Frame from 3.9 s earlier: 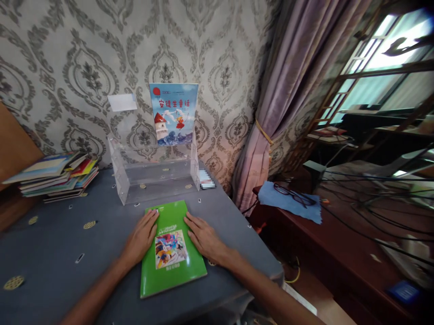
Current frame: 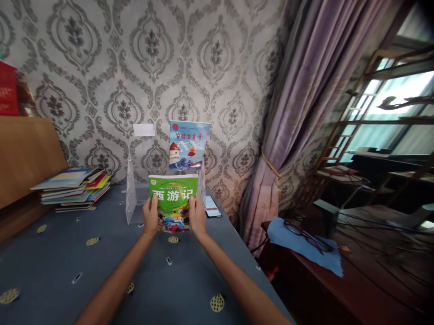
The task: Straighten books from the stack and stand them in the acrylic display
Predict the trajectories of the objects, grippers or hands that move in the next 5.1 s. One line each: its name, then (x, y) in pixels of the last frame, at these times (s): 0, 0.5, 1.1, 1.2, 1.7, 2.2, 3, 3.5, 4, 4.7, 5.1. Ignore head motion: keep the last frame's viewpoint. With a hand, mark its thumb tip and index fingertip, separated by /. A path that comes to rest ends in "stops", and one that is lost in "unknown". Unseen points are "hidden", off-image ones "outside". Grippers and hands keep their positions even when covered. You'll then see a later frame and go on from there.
green Journey to the West book: (173, 205) (173, 208) (174, 208) (173, 208) (179, 199) (184, 182) (190, 156) (190, 154) (191, 156) (186, 162) (186, 163)
left hand: (155, 195)/(161, 199) (158, 198)/(163, 201) (159, 198)/(163, 200) (160, 198)/(163, 200) (166, 191)/(169, 193) (171, 173)/(173, 176) (174, 150)/(174, 148) (174, 149)/(175, 148) (176, 148)/(177, 149) (173, 152)/(172, 159) (172, 154)/(168, 156)
right hand: (191, 197)/(189, 205) (191, 202)/(188, 208) (191, 202)/(188, 208) (191, 202)/(188, 207) (196, 194)/(193, 198) (201, 176)/(199, 182) (209, 157)/(204, 157) (210, 155)/(205, 157) unknown

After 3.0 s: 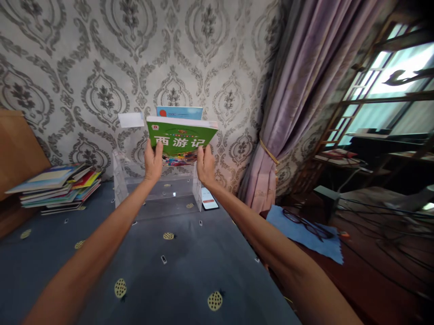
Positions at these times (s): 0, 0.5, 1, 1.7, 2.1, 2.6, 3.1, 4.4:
green Journey to the West book: (180, 146) (181, 144) (182, 147) (179, 154) stops
left hand: (160, 141)/(162, 139) (160, 140)/(163, 139) (163, 139)/(166, 140) (162, 143)/(163, 151) (162, 146)/(158, 148) (163, 147)/(158, 147) (164, 149)/(158, 148) (162, 150)/(160, 150)

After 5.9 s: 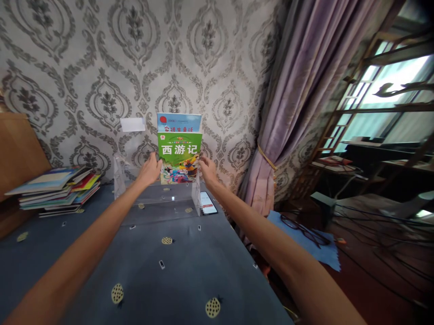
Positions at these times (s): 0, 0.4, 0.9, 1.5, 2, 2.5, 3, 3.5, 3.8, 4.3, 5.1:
blue book with cream text panel and barcode: (43, 181) (43, 181) (43, 181) (47, 178) (45, 178) (41, 183) (39, 193) (37, 214) (37, 227) (39, 244) (49, 245)
left hand: (160, 161)/(157, 154) (156, 187)/(155, 175) (97, 201)/(99, 192) (53, 188)/(55, 185) (53, 189)/(60, 188) (47, 200)/(58, 196) (49, 214)/(59, 206) (47, 239)/(61, 229) (33, 261)/(55, 244) (34, 266)/(41, 260) (31, 241)/(29, 238)
right hand: (198, 162)/(199, 156) (189, 188)/(186, 178) (161, 250)/(153, 248) (161, 249)/(155, 248) (162, 249)/(156, 247) (162, 250)/(155, 248) (161, 251)/(154, 249) stops

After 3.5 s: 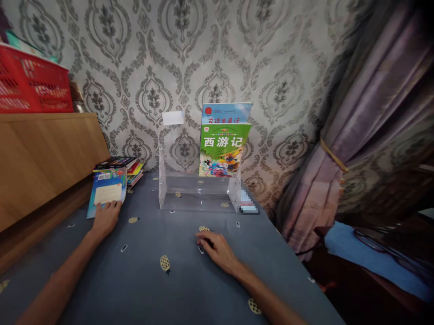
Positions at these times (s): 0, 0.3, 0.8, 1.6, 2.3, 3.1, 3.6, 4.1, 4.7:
blue book with cream text panel and barcode: (108, 190) (109, 200) (110, 213) (114, 215) (117, 227) (125, 242) (131, 249) (146, 256) (163, 259)
left hand: (113, 211)/(120, 204) (106, 225)/(117, 215) (107, 228)/(109, 225) (102, 210)/(100, 207) (107, 220)/(108, 213) (116, 232)/(120, 221) (123, 238)/(128, 225) (137, 242)/(144, 228) (156, 241)/(162, 229)
right hand: (201, 240)/(193, 236) (201, 240)/(193, 238) (200, 241)/(193, 237) (201, 241)/(193, 238) (200, 241)/(192, 238) (206, 235)/(199, 232) (224, 228)/(218, 221) (235, 223)/(230, 217) (240, 223)/(235, 216)

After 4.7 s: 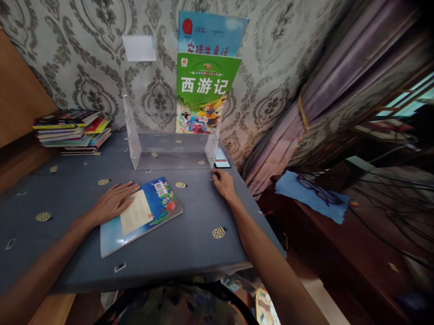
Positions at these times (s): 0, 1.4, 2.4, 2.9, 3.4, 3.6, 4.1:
blue book with cream text panel and barcode: (139, 212) (197, 206) (202, 208) (202, 206) (186, 219) stops
left hand: (133, 198)/(139, 188) (183, 199)/(178, 196) (186, 195)/(190, 189) (185, 195)/(188, 189) (213, 200)/(201, 192) (213, 202)/(206, 194) (211, 194)/(205, 195)

